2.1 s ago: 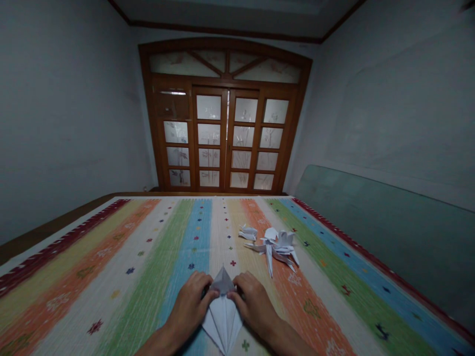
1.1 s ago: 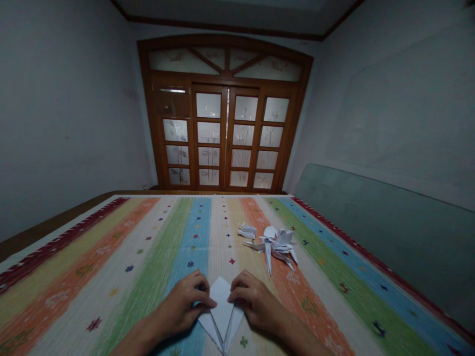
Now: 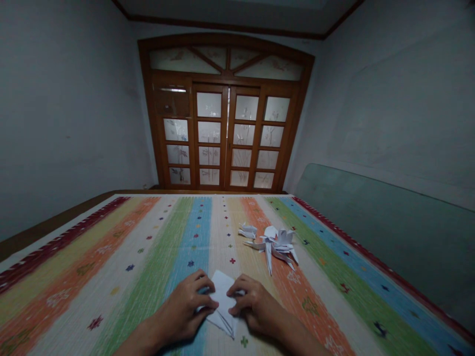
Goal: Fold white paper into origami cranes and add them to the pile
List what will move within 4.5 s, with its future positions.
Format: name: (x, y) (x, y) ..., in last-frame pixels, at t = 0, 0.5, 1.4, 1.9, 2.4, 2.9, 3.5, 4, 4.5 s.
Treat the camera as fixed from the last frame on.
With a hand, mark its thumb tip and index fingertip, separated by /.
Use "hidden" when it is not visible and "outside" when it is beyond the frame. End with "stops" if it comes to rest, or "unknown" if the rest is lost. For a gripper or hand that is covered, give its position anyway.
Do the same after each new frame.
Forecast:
white origami paper being folded: (223, 304) (224, 304) (222, 304) (217, 302) (223, 293) (224, 282) (215, 297) (217, 307) (220, 307)
left hand: (211, 307)/(221, 311) (214, 333)/(230, 329) (206, 296)/(221, 300) (203, 289)/(218, 296) (208, 289)/(217, 295) (211, 289)/(216, 279) (210, 274)/(214, 267) (211, 285)/(219, 276) (215, 334)/(215, 305)
right hand: (239, 311)/(228, 319) (244, 321)/(229, 328) (234, 327)/(231, 327) (230, 352)/(224, 315) (235, 310)/(232, 311) (238, 279)/(239, 285) (233, 298)/(230, 267) (234, 304)/(222, 293) (234, 310)/(223, 301)

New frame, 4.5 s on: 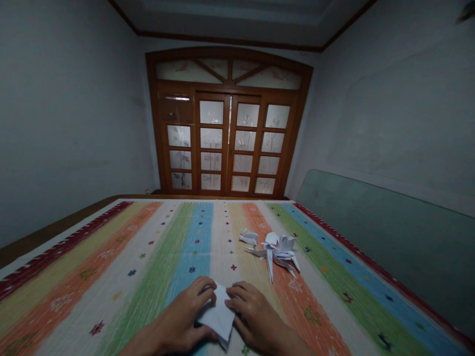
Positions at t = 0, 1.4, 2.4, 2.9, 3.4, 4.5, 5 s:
white origami paper being folded: (220, 315) (223, 308) (221, 305) (220, 307) (224, 308) (223, 313) (223, 315)
left hand: (215, 344)/(216, 313) (214, 289)/(221, 285) (208, 290)/(218, 278) (215, 281)/(219, 273) (212, 298)/(219, 277) (218, 301)/(215, 305) (216, 302)/(217, 303)
right hand: (235, 319)/(223, 310) (235, 292)/(229, 276) (238, 305)/(229, 277) (236, 305)/(229, 269) (236, 306)/(229, 269) (234, 310)/(231, 289) (230, 310)/(223, 288)

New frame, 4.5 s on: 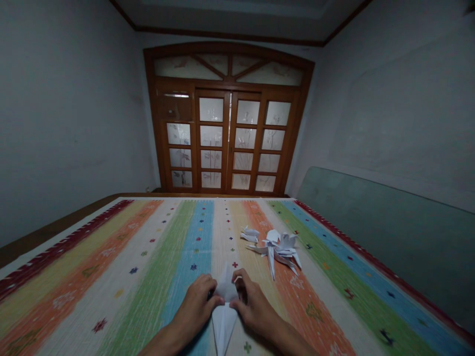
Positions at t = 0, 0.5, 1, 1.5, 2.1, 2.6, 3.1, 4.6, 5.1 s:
left hand: (219, 298)/(216, 302) (218, 299)/(219, 300) (216, 298)/(215, 301) (218, 299)/(217, 301) (210, 304)/(218, 297) (213, 308)/(217, 301) (223, 331)/(221, 298) (215, 322)/(219, 311) (218, 319)/(220, 319)
right hand: (235, 307)/(232, 286) (231, 306)/(225, 285) (229, 308)/(223, 307) (226, 300)/(224, 304) (229, 295)/(225, 299) (226, 302)/(224, 304) unknown

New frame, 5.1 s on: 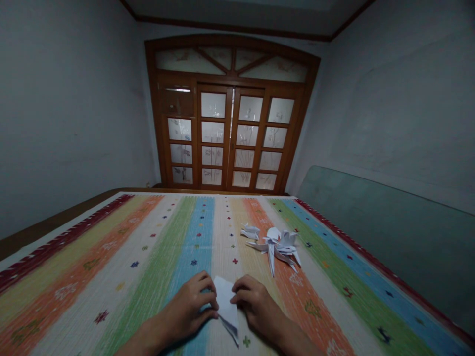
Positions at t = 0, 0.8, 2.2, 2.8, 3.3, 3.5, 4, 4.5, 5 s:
white origami paper being folded: (226, 307) (225, 302) (220, 297) (221, 299) (222, 300) (220, 300) (219, 292) (218, 303) (221, 295)
left hand: (218, 313)/(219, 314) (216, 311)/(223, 302) (205, 289)/(212, 277) (201, 297)/(223, 278) (213, 303)/(229, 279) (215, 303)/(232, 280) (210, 294)/(222, 271) (210, 297)/(225, 275) (214, 298)/(222, 277)
right hand: (242, 304)/(228, 307) (236, 324)/(227, 301) (232, 310)/(225, 303) (229, 328)/(223, 295) (226, 323)/(220, 297) (221, 322)/(217, 301) (219, 320)/(219, 310) (216, 335)/(214, 292) (230, 311)/(221, 283)

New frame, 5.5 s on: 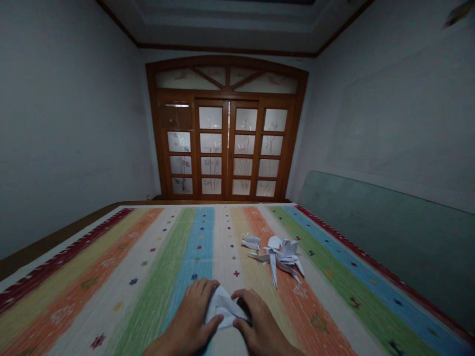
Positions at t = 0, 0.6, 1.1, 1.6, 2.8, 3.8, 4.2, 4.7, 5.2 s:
left hand: (218, 316)/(220, 288) (201, 309)/(215, 312) (211, 318)/(226, 315) (211, 320)/(229, 315) (217, 322)/(226, 310) (217, 315)/(222, 313) (214, 312)/(222, 317) (221, 323)/(231, 321) (225, 320)/(229, 324)
right hand: (240, 326)/(232, 303) (249, 315)/(234, 311) (257, 308)/(243, 305) (255, 301)/(243, 292) (234, 327)/(222, 324) (235, 321)/(235, 322) (240, 320)/(234, 309) (238, 316)/(234, 316) (239, 317)/(228, 288)

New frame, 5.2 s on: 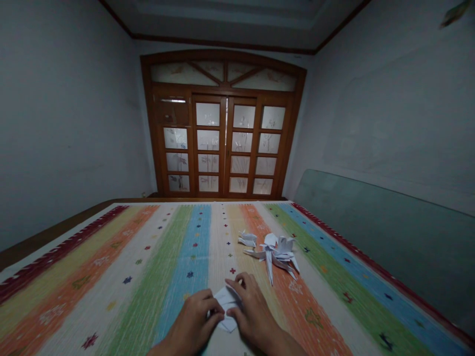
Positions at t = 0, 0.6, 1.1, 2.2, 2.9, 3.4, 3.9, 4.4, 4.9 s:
left hand: (221, 316)/(224, 320) (214, 311)/(222, 291) (215, 314)/(229, 297) (218, 312)/(224, 310) (219, 307)/(226, 307) (221, 309)/(225, 310) (225, 315)/(225, 305) (218, 317)/(226, 291) (205, 317)/(224, 309)
right hand: (235, 313)/(224, 285) (235, 313)/(225, 288) (235, 308)/(225, 297) (236, 308)/(228, 310) (234, 311)/(228, 311) (233, 317)/(231, 311) (234, 316)/(228, 309) (238, 318)/(231, 304) (244, 319)/(232, 313)

